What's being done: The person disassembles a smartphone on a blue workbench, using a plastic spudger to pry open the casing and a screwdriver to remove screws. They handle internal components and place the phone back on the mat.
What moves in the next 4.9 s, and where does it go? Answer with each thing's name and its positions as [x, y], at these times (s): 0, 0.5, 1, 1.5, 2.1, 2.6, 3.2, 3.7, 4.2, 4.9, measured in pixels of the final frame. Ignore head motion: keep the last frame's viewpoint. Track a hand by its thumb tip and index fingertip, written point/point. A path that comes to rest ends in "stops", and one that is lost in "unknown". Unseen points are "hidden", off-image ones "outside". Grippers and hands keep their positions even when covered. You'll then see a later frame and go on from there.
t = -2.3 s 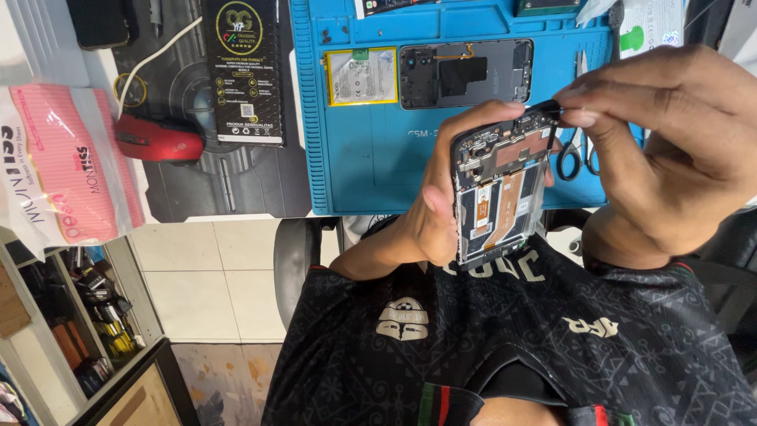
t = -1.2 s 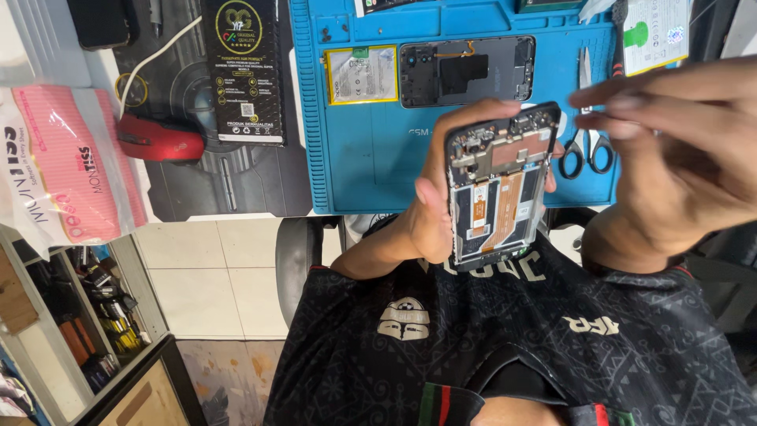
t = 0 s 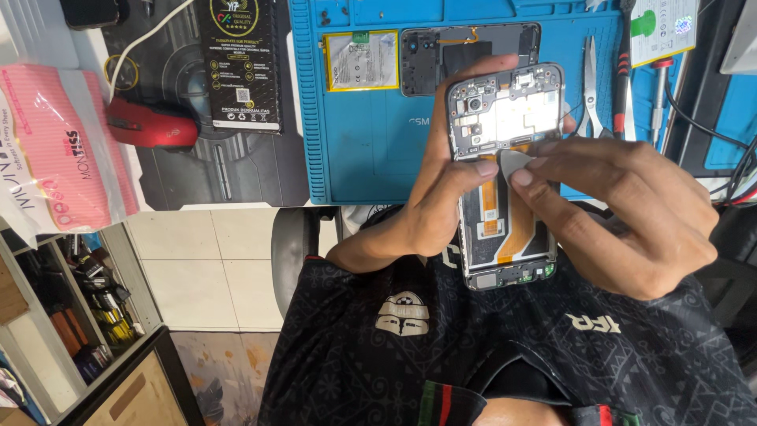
grey plastic pry pick: [513, 163] [508, 161] [503, 157] [508, 161] [505, 186] [506, 186] [506, 185] [506, 182] [503, 174] [500, 170]
left hand: [493, 171]/[501, 65] [488, 168]/[494, 74] [484, 166]/[487, 71] [490, 171]/[489, 78] [489, 192]/[497, 87] [491, 188]/[504, 86] [490, 192]/[504, 87] [491, 190]/[504, 86] [484, 191]/[502, 82] [478, 188]/[493, 82]
right hand: [534, 195]/[522, 179] [519, 187]/[509, 174] [516, 177]/[499, 165] [518, 193]/[506, 181] [524, 222]/[516, 193] [520, 232]/[513, 195] [521, 231]/[512, 201] [518, 222]/[514, 199] [504, 207]/[514, 192] [512, 204]/[514, 185]

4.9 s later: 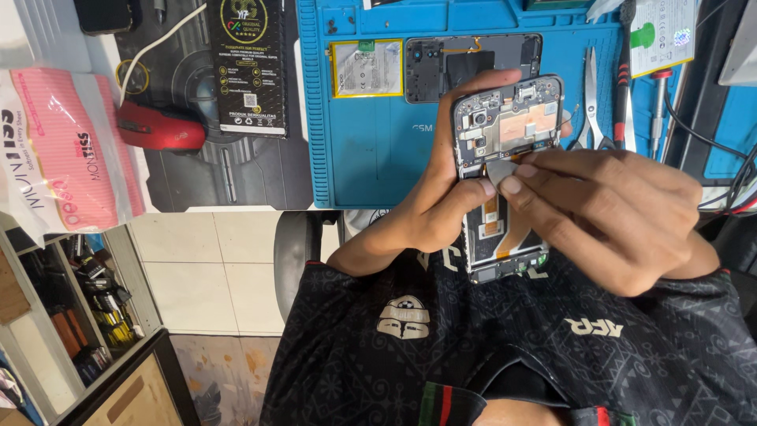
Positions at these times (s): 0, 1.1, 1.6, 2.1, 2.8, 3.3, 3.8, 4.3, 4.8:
opened smartphone body: [506, 179] [511, 171] [506, 170] [499, 163] [501, 166] [494, 164] [504, 178] [507, 185] [509, 184]
grey plastic pry pick: [500, 172] [554, 161] [547, 159] [540, 148] [543, 153] [550, 188] [579, 184] [616, 179] [605, 165]
left hand: [479, 190]/[493, 87] [521, 161]/[509, 79] [518, 157]/[502, 81] [510, 148]/[490, 78] [512, 153]/[498, 80] [511, 158]/[493, 79] [517, 174]/[497, 98] [526, 192]/[504, 113] [527, 192]/[505, 120]
right hand: [512, 205]/[514, 187] [571, 179]/[560, 178] [544, 181]/[540, 177] [539, 166]/[537, 156] [547, 195]/[539, 163] [570, 227]/[555, 208] [618, 172]/[646, 147] [580, 165]/[620, 153] [586, 159]/[629, 154]

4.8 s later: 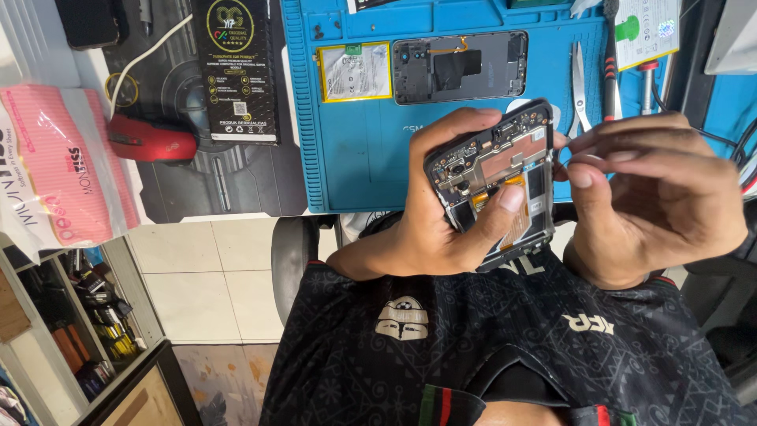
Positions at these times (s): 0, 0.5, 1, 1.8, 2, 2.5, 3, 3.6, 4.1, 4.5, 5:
opened smartphone body: [497, 185] [498, 178] [496, 177] [434, 151] [436, 157] [461, 161] [474, 151] [481, 146] [461, 132] stops
grey plastic pry pick: [590, 163] [566, 153] [559, 153] [521, 159] [514, 161] [501, 163] stops
red-capped precision screwdriver: [647, 95] [647, 95] [647, 95] [647, 95] [647, 95] [670, 80] [642, 144] [617, 124] hidden hidden hidden
left hand: [515, 192]/[490, 121] [517, 188]/[486, 120] [516, 186]/[486, 119] [443, 125]/[428, 72] [437, 125]/[442, 84] [468, 126]/[480, 98] [486, 116]/[496, 78] [493, 115]/[500, 74] [468, 91]/[477, 66] [467, 97]/[476, 76] [463, 94]/[475, 79]
right hand: [573, 157]/[615, 151] [559, 154]/[584, 142] [551, 158]/[576, 148] [517, 145]/[519, 133] [495, 166]/[498, 153] [643, 90]/[671, 72] [673, 125]/[743, 101] [621, 125]/[677, 107] [514, 92]/[564, 63] [537, 75]/[528, 52] [512, 75]/[527, 46]

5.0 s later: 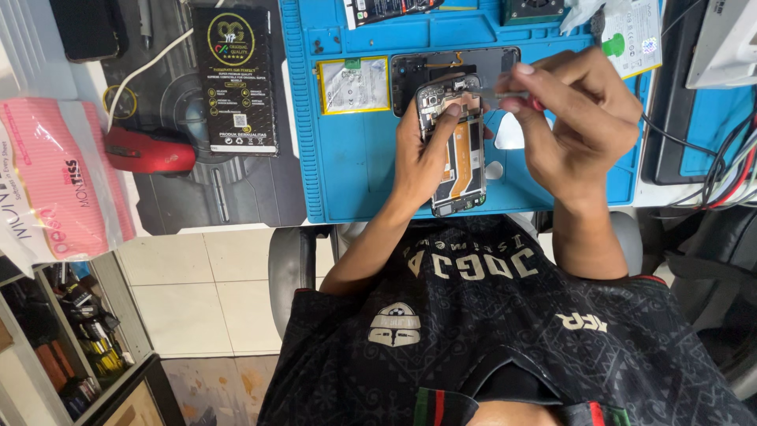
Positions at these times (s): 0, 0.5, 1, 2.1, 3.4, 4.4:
red-capped precision screwdriver: [503, 96] [500, 80] [501, 74] [507, 91] [495, 92] [500, 90]
right hand: [504, 87]/[518, 61] [483, 91]/[516, 28] [512, 62]/[539, 5] [494, 86]/[528, 38] [497, 83]/[522, 32] [483, 89]/[521, 30]

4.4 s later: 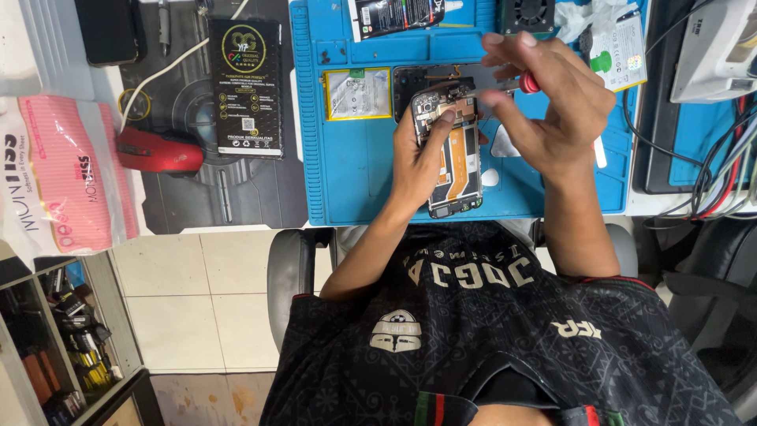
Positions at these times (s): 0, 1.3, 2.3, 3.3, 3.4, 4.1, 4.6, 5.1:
opened smartphone body: [451, 148] [452, 146] [400, 135] [413, 139] [415, 139] [458, 157] [484, 164] [493, 137]
red-capped precision screwdriver: [502, 86] [516, 72] [511, 53] [508, 56] [508, 57] [601, 65] [585, 123] [560, 122]
left hand: [451, 112]/[460, 95] [452, 113]/[459, 95] [380, 99]/[390, 77] [400, 103]/[411, 85] [403, 104]/[415, 86] [462, 124]/[473, 95] [498, 143]/[498, 111] [505, 143]/[499, 104]
right hand: [484, 91]/[520, 34] [496, 77]/[555, 4] [485, 91]/outside [476, 99]/outside [476, 98]/outside [555, 87]/[550, 74] [511, 142]/[535, 130] [497, 137]/[515, 132]

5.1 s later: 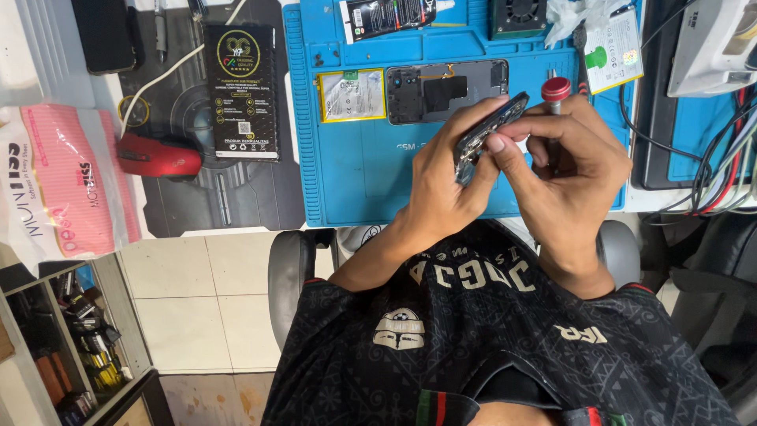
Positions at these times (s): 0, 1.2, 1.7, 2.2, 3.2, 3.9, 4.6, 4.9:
red-capped precision screwdriver: [554, 123] [544, 128] [540, 127] [540, 126] [536, 127] [542, 132] [538, 120] [536, 116]
left hand: [499, 145]/[492, 106] [491, 139]/[493, 98] [495, 141]/[495, 99] [495, 140]/[493, 98] [497, 143]/[491, 103] [490, 138]/[490, 100] [495, 135]/[499, 91] [495, 135]/[499, 94]

